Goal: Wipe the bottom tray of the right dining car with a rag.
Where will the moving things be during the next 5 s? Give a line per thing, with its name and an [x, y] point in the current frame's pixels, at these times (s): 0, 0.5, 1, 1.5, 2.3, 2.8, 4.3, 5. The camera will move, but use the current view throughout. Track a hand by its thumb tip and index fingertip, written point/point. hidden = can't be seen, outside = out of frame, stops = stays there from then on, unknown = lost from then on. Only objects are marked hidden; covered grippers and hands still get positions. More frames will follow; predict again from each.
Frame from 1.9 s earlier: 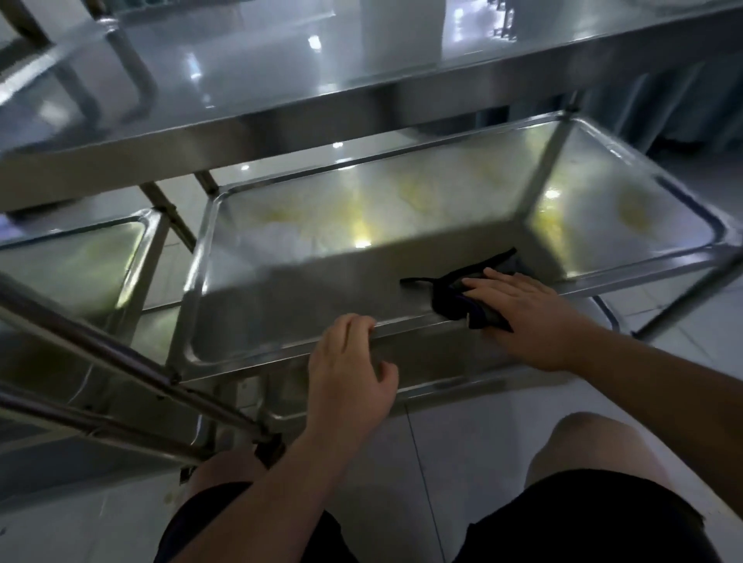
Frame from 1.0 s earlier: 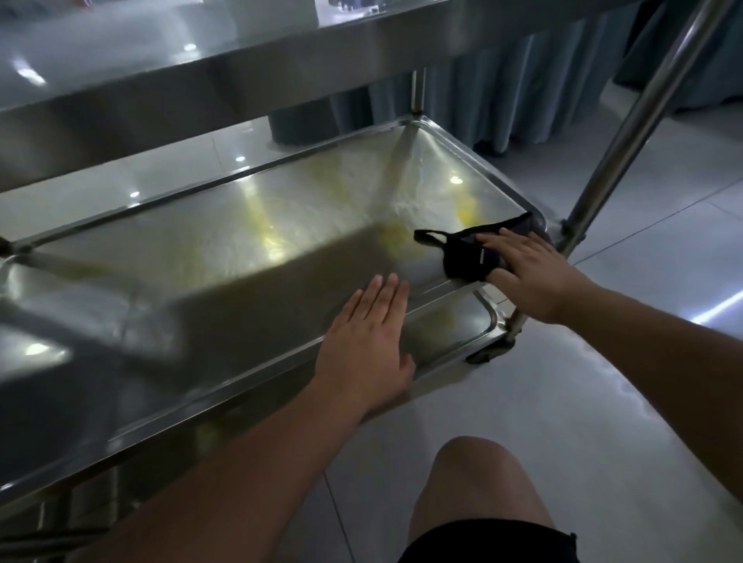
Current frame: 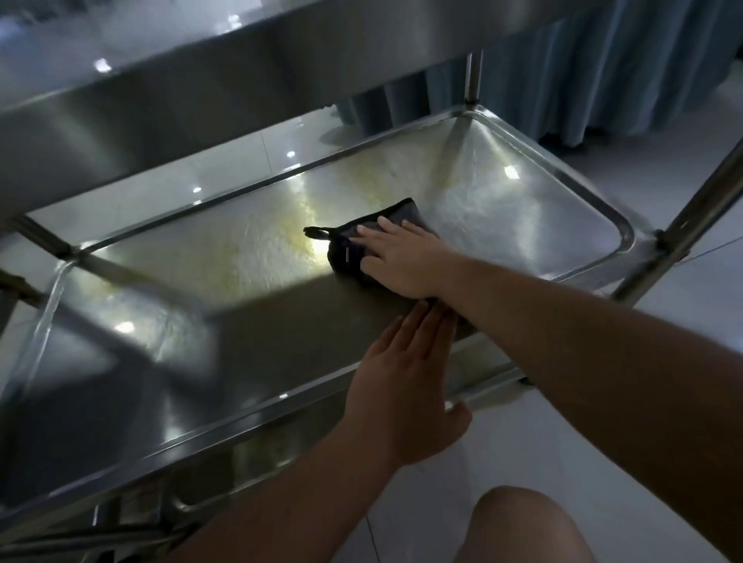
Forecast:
dark cleaning rag: [377, 241] [486, 210] [380, 242] [261, 288] [135, 335] [329, 277] [211, 399] hidden
left hand: [469, 395]/[450, 304] [464, 400]/[447, 308] [397, 397]/[396, 333] [106, 400]/[83, 383] [66, 406]/[75, 379] [72, 405]/[76, 378] [102, 401]/[75, 382] unknown
right hand: [361, 260]/[347, 249] [458, 218]/[461, 193] [362, 253]/[361, 228] [218, 309]/[240, 272] [98, 357]/[117, 320] [291, 289]/[322, 254] [202, 454]/[190, 399] unknown

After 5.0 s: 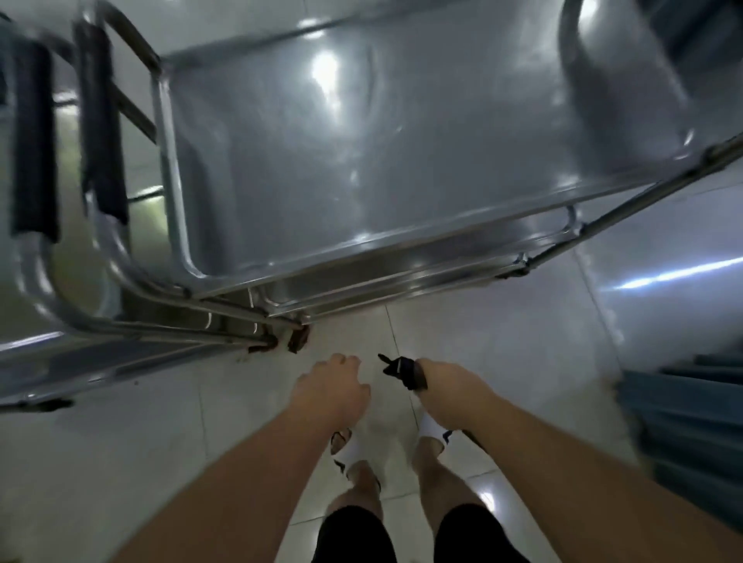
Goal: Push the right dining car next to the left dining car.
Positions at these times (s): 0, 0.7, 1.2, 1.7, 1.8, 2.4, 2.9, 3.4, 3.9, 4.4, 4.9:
dark cleaning rag: [409, 373] [481, 394] outside outside outside outside outside outside outside outside outside
left hand: [364, 380]/[353, 358] [380, 394]/[380, 340] [703, 525]/[673, 446] outside outside outside outside outside outside outside outside
right hand: [418, 388]/[419, 383] [520, 451]/[497, 419] outside outside outside outside outside outside outside outside outside

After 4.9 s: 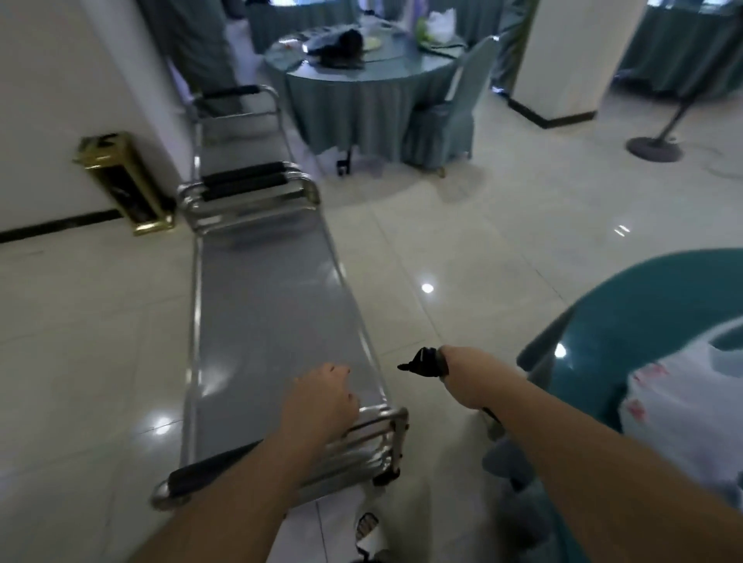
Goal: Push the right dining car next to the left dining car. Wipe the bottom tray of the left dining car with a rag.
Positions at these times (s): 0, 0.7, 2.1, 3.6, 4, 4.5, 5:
dark cleaning rag: [428, 363] [309, 323] [333, 306] [386, 386] [372, 437] [336, 418] [364, 429]
left hand: [349, 391]/[343, 374] [281, 360]/[269, 356] [351, 328]/[336, 345] [413, 410]/[411, 432] [387, 434]/[392, 441] [384, 445]/[388, 447] [386, 443]/[393, 441]
right hand: [447, 373]/[446, 370] [324, 320]/[326, 323] [335, 294]/[336, 299] [388, 374]/[380, 388] [372, 432]/[363, 441] [347, 421]/[328, 431] [372, 426]/[358, 444]

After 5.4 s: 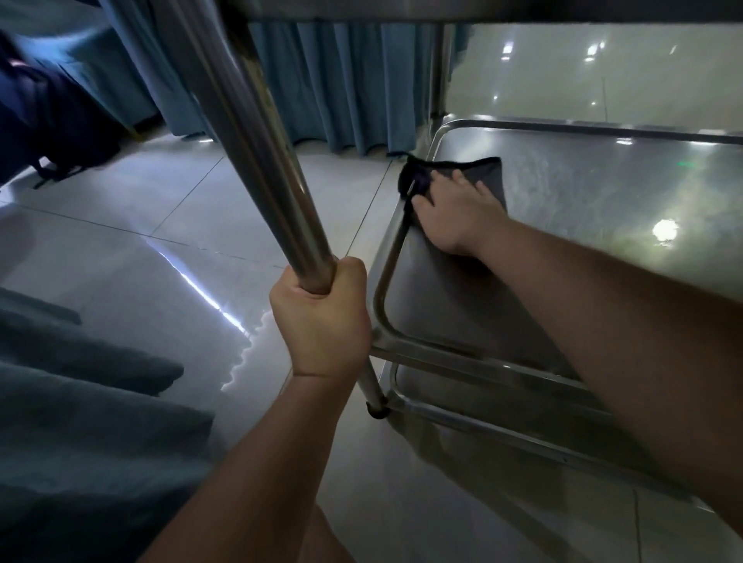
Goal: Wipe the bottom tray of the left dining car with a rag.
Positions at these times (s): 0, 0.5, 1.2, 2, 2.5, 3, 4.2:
dark cleaning rag: [450, 189] [441, 225] [424, 302] [614, 359] outside outside outside
left hand: [348, 264]/[347, 287] [350, 269]/[346, 295] [352, 265]/[347, 289] [484, 424]/[455, 397] outside outside outside
right hand: [415, 199]/[428, 182] [421, 243]/[425, 207] [393, 345]/[377, 305] [593, 426]/[569, 356] outside outside outside

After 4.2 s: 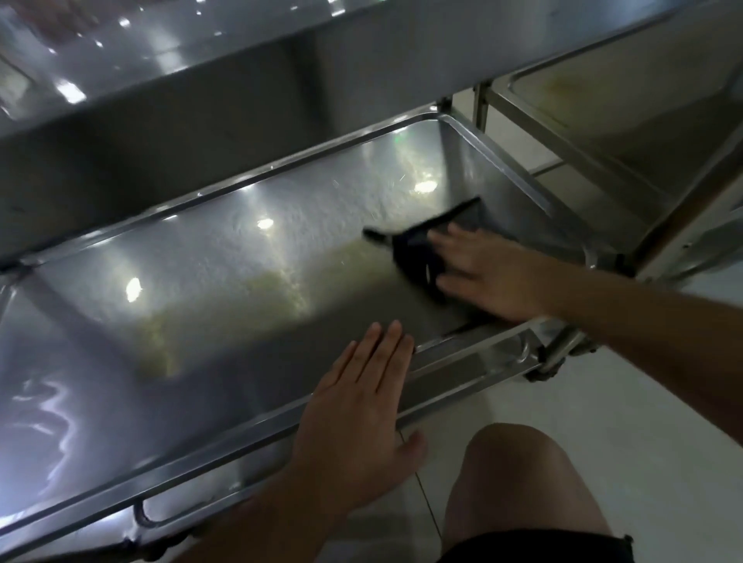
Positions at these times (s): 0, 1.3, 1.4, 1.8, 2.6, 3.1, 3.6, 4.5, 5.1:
dark cleaning rag: [445, 250] [313, 261] [298, 275] [447, 226] [470, 212] [190, 316] [178, 355] [102, 398] [116, 404]
left hand: [420, 429]/[402, 338] [414, 429]/[399, 338] [414, 427]/[398, 336] [341, 429]/[328, 350] [261, 452]/[234, 378] [219, 460]/[217, 402] [31, 452]/[26, 423] [35, 457]/[16, 421] [37, 454]/[28, 424]
right hand: [436, 277]/[427, 234] [287, 290]/[286, 257] [278, 310]/[272, 273] [413, 239]/[432, 213] [425, 214]/[456, 199] [161, 344]/[175, 310] [130, 389]/[160, 341] [59, 447]/[85, 388] [75, 467]/[91, 392]

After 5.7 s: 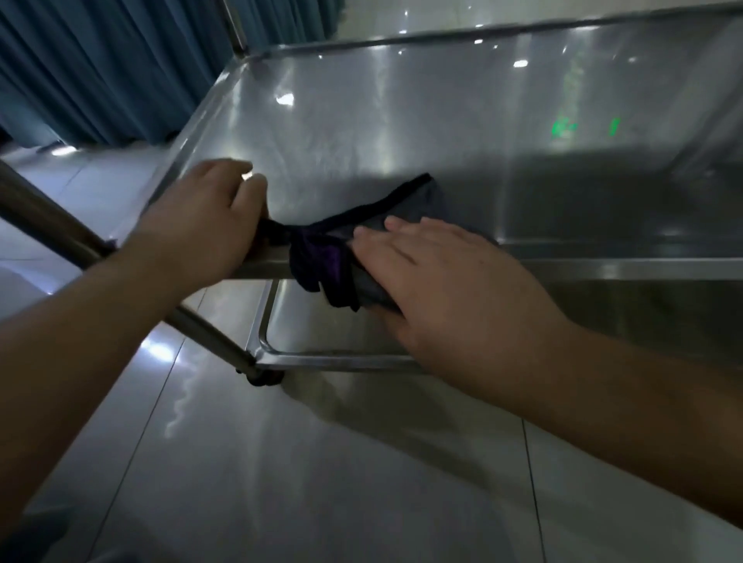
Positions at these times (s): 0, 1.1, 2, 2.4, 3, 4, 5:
dark cleaning rag: [371, 244] [343, 288] [334, 293] [285, 314] [287, 268] [364, 340] [549, 347]
left hand: [261, 170]/[261, 190] [287, 400]/[282, 385] [236, 329]/[233, 340] [234, 329]/[229, 347] [233, 330]/[227, 347] [232, 321]/[223, 332] [452, 387]/[458, 373]
right hand: [378, 298]/[362, 247] [329, 287]/[341, 290] [320, 312]/[325, 282] [275, 339]/[273, 306] [262, 282]/[273, 262] [360, 374]/[351, 342] [548, 382]/[532, 354]

